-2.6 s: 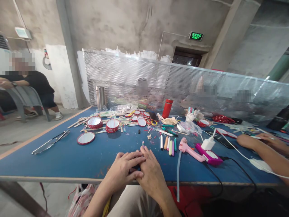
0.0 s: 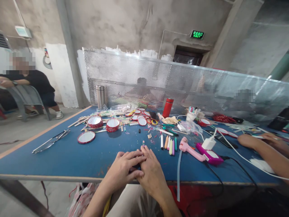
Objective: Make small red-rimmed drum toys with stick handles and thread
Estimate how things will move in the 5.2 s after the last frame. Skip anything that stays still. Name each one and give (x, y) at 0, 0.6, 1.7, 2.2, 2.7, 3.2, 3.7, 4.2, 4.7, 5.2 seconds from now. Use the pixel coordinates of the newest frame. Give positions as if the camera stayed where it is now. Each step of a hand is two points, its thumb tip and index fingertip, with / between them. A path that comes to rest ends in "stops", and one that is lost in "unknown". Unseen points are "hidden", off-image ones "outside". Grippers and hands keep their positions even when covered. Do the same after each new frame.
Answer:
red-rimmed white drum disc: hidden hidden hidden hidden hidden hidden hidden (138, 159) (138, 159) (144, 158)
left hand: (144, 174)/(147, 157) (145, 175)/(147, 157) (144, 175)/(147, 157) (144, 174)/(147, 157) (144, 174)/(147, 158) (144, 174)/(147, 157) (136, 158)/(140, 154) (131, 148)/(134, 153) (131, 153)/(134, 151) (137, 156)/(137, 151)
right hand: (135, 168)/(137, 151) (135, 168)/(137, 151) (135, 167)/(137, 150) (135, 167)/(137, 150) (135, 167)/(137, 151) (135, 168)/(137, 151) (132, 167)/(137, 152) (130, 168)/(137, 150) (131, 168)/(137, 150) (141, 161)/(148, 144)

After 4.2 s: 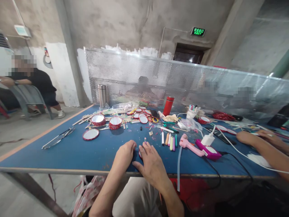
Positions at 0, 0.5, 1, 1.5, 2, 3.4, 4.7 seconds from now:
left hand: (134, 144)/(137, 148) (134, 149)/(137, 146) (139, 152)/(139, 147) (139, 151)/(141, 147) (138, 150)/(141, 145) (135, 149)/(140, 150) (138, 156)/(140, 157)
right hand: (133, 162)/(139, 146) (135, 162)/(140, 146) (143, 156)/(150, 140) (144, 156)/(149, 142) (143, 156)/(150, 138) (149, 129)/(149, 127) (142, 151)/(140, 155)

